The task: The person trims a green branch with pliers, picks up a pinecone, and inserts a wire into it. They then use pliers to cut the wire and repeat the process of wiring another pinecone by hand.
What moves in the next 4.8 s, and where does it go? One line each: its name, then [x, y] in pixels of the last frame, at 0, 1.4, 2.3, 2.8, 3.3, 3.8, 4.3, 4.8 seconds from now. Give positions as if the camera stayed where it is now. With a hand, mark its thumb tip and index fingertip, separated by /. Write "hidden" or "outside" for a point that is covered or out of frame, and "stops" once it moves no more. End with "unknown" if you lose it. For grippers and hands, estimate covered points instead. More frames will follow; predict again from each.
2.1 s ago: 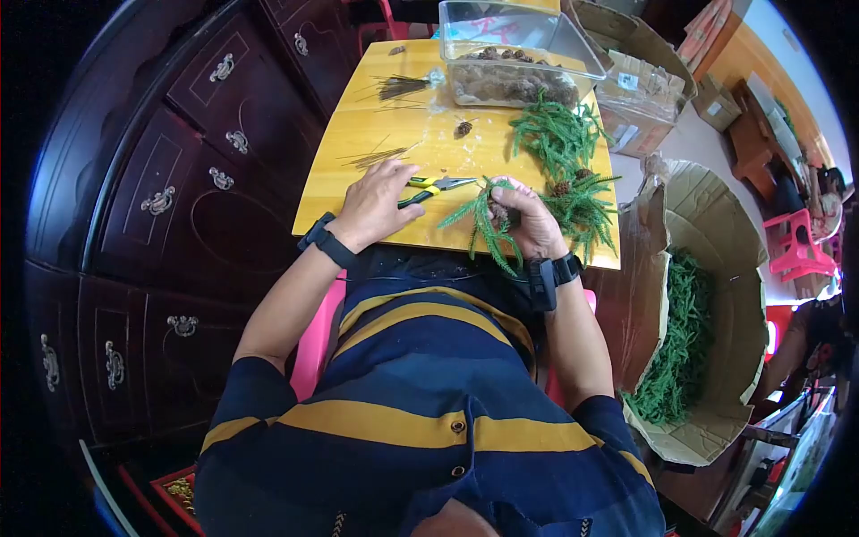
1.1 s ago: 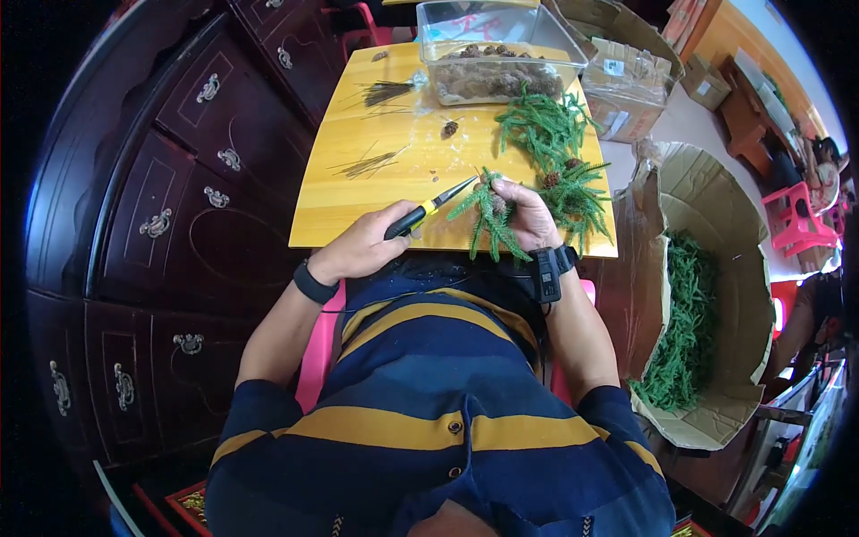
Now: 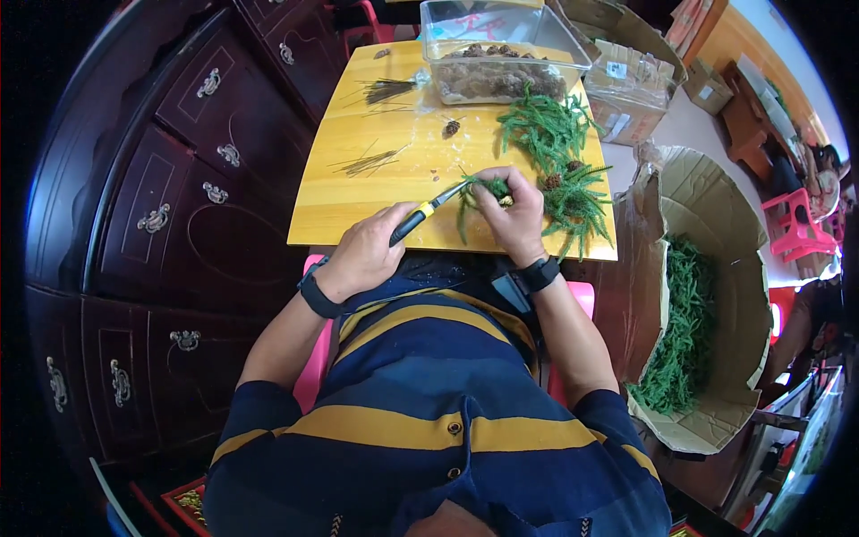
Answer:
green sprig with attached pinecone: [489, 196] [484, 200] [485, 213] [484, 213] [490, 201] [485, 240] [480, 208] [489, 240]
left hand: [402, 236]/[417, 207] [404, 255]/[416, 224] [409, 254]/[419, 217] [400, 249]/[405, 207] [412, 260]/[421, 226] [405, 246]/[419, 210] [407, 259]/[414, 231] [405, 250]/[416, 208]
right hand: [478, 191]/[481, 181] [471, 199]/[484, 193] [477, 190]/[473, 189] [475, 193]/[472, 192] [475, 195]/[477, 188] [481, 205]/[472, 201] [463, 206]/[465, 200] [489, 204]/[480, 208]

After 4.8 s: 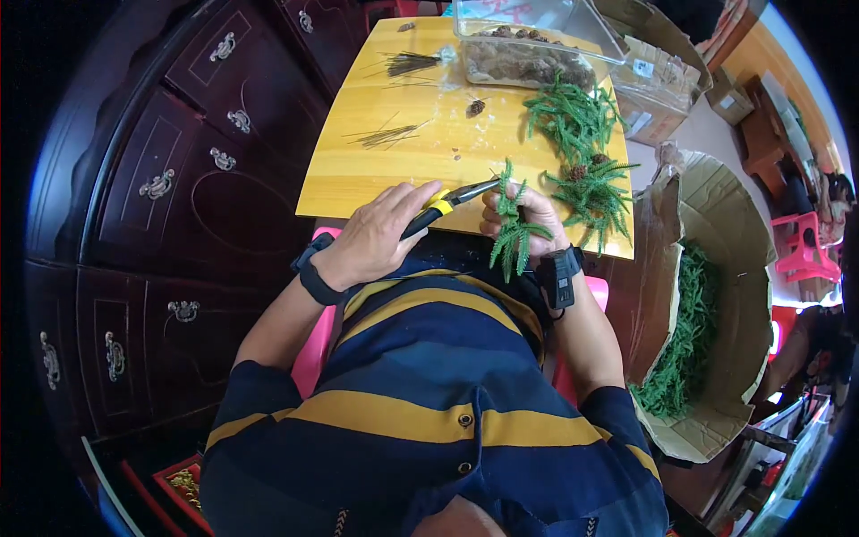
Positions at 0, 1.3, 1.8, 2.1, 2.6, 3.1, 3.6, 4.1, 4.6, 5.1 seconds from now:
yellow and black pliers: [442, 204] [439, 207] [440, 202] [430, 201] [436, 204] [438, 196] [438, 210] [423, 189] [425, 193] [427, 194]
green sprig with attached pinecone: [510, 226] [509, 223] [505, 192] [505, 193] [506, 192] [505, 191] [505, 192] stops
left hand: [421, 228]/[437, 186] [425, 228]/[434, 194] [423, 234]/[428, 207] [416, 232]/[423, 200] [426, 237]/[438, 220] [425, 227]/[430, 189] [424, 229]/[446, 231] [404, 220]/[416, 175] stops
right hand: [513, 188]/[503, 191] [508, 191]/[500, 187] [486, 184]/[487, 178] [488, 182]/[485, 178] [492, 181]/[489, 173] [495, 179]/[491, 170] [494, 181]/[490, 167] [492, 182]/[487, 170] stops

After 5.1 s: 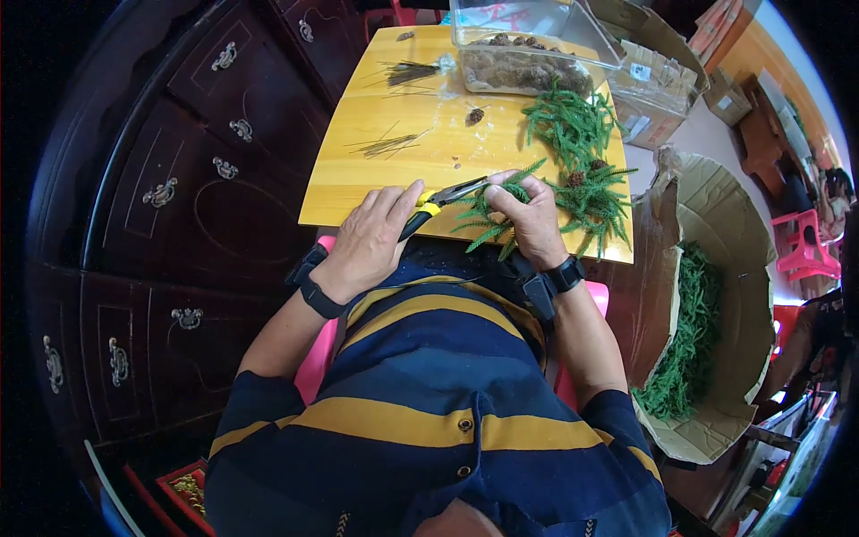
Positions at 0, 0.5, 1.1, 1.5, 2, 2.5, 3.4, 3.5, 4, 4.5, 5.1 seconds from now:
yellow and black pliers: [428, 203] [424, 203] [431, 205] [432, 204] [434, 208] [434, 201] [453, 169] [450, 161] [430, 136] [406, 171] [406, 171]
green sprig with attached pinecone: [501, 204] [499, 204] [502, 203] [501, 206] [500, 205] [495, 214] [513, 202] [513, 201] [588, 180] [580, 184] [580, 184]
small brown pinecone: [474, 117] [474, 117] [474, 117] [474, 117] [474, 117] [474, 117] [474, 117] [474, 117] [474, 117] [474, 117] [461, 130]
left hand: [401, 230]/[420, 181] [397, 229]/[418, 182] [411, 234]/[419, 185] [407, 231]/[417, 185] [406, 233]/[419, 192] [397, 226]/[419, 187] [409, 211]/[430, 184] [412, 209]/[429, 183] [425, 214]/[432, 177] [453, 169]/[455, 138] [474, 130]/[479, 120]
right hand: [489, 191]/[488, 183] [487, 193]/[487, 186] [489, 189]/[491, 182] [488, 192]/[490, 187] [488, 194]/[488, 189] [488, 197]/[488, 190] [497, 187]/[495, 184] [505, 187]/[502, 182] [598, 177]/[602, 161] [554, 143]/[555, 133] [573, 120]/[571, 119]

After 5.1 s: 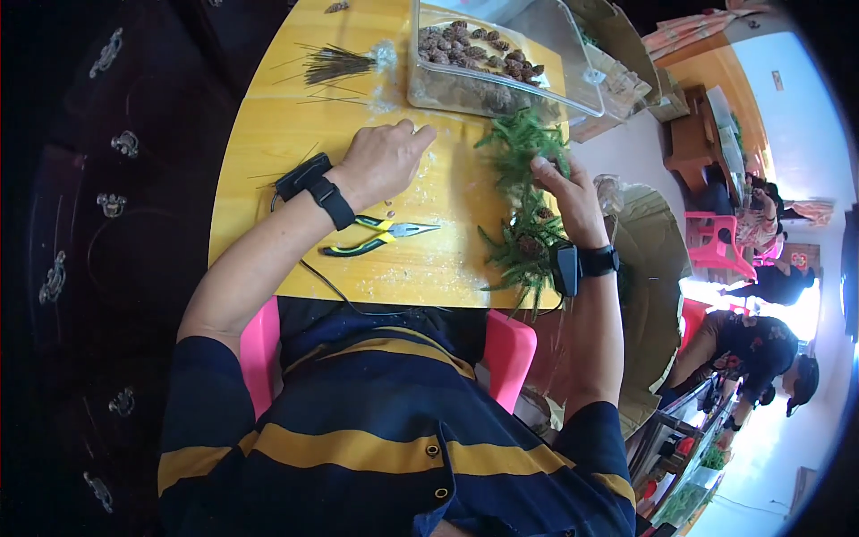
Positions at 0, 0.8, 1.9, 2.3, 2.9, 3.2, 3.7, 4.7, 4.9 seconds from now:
green sprig: [521, 154] [470, 224] [418, 262] [421, 280] [424, 278] [428, 275] [428, 284] [431, 337] [427, 331]
small brown pinecone: [411, 189] [398, 326] [400, 302] [415, 307] [414, 306] [413, 306] [413, 305] [410, 331] [410, 335]
left hand: [413, 155]/[421, 141] [390, 300]/[413, 297] [387, 292]/[410, 291] [391, 299]/[415, 306] [402, 302]/[428, 306] [408, 305]/[424, 306] [412, 303]/[413, 290] [409, 316]/[414, 319] [407, 307]/[409, 308]
right hand: [535, 163]/[530, 154] [479, 249]/[464, 225] [428, 284]/[409, 266] [450, 276]/[426, 256] [430, 272]/[415, 257] [435, 270]/[428, 249] [429, 271]/[420, 258] [424, 304]/[407, 283] [428, 290]/[399, 266]

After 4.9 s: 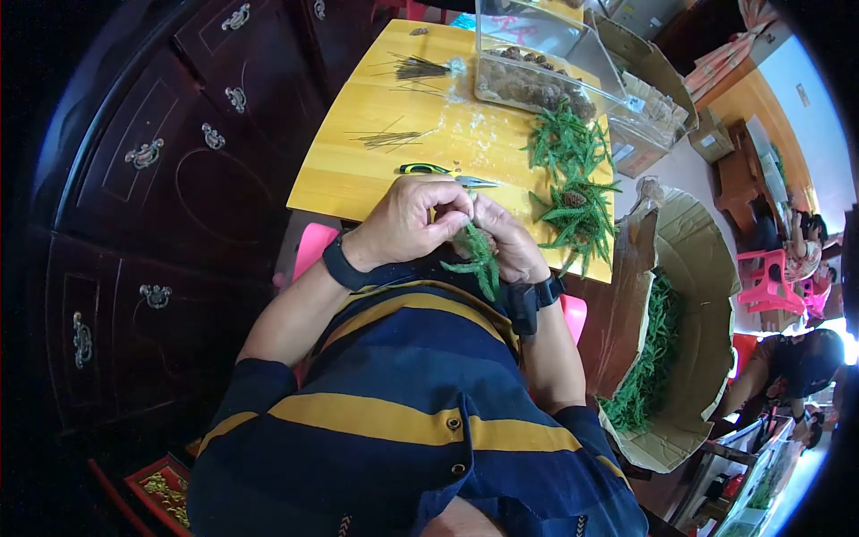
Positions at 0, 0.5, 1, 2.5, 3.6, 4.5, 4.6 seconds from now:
green sprig: [479, 252] [476, 214] [482, 245] [465, 201] [475, 221] [471, 231] [474, 221]
small brown pinecone: [463, 246] hidden hidden hidden hidden [479, 222] [480, 219]
left hand: [463, 217]/[465, 216] [452, 190]/[450, 194] [467, 211]/[467, 211] [451, 188]/[452, 191] [456, 200]/[451, 202] [464, 188]/[467, 193] [464, 180]/[466, 184]
right hand: [482, 211]/[459, 199] [463, 219]/[465, 189] [485, 220]/[465, 219] [466, 214]/[482, 172] [480, 217]/[474, 223] [491, 205]/[463, 202] [492, 201]/[468, 193]

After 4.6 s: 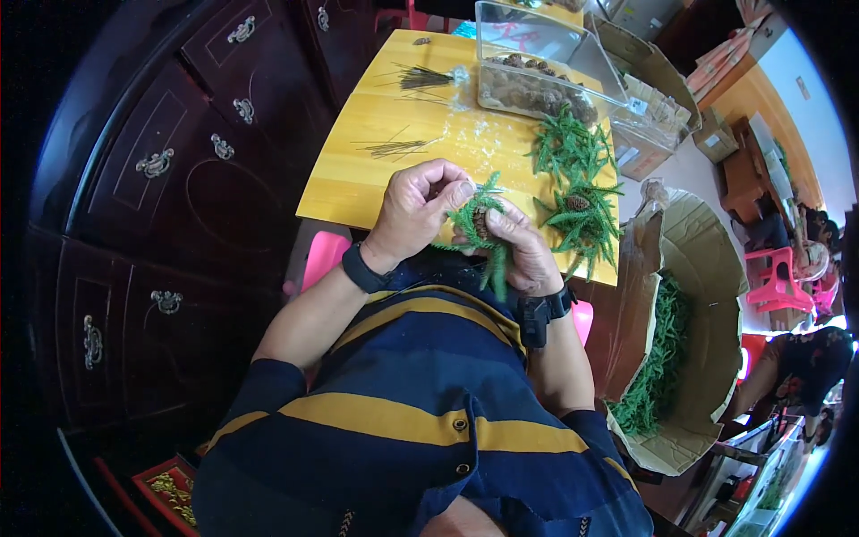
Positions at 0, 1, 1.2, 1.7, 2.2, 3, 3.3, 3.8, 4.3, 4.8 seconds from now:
yellow and black pliers: [483, 188] [454, 181] [442, 151] [460, 204] [459, 204] [459, 205] [463, 209] [446, 198] [457, 214] [446, 213]
green sprig: [478, 226] [540, 200] [546, 199] [535, 199] [525, 201] [522, 205] [537, 220] [498, 196] [520, 213] [515, 223]
small brown pinecone: [485, 223] [545, 194] [550, 192] [530, 194] [517, 197] [526, 202] hidden hidden hidden hidden
left hand: [468, 186]/[470, 189] [451, 193]/[445, 178] [448, 177]/[454, 183] [442, 222]/[455, 198] [439, 224]/[449, 196] [445, 223]/[445, 202] [457, 223]/[450, 206] [442, 219]/[430, 205] [449, 230]/[440, 216] [439, 231]/[437, 210]
right hand: [495, 205]/[472, 198] [549, 192]/[540, 177] [551, 190]/[542, 176] [531, 194]/[533, 185] [518, 196]/[523, 186] [528, 192]/[521, 190] [535, 191]/[510, 201] [501, 198]/[529, 161] [509, 198]/[504, 198] [517, 208]/[504, 213]

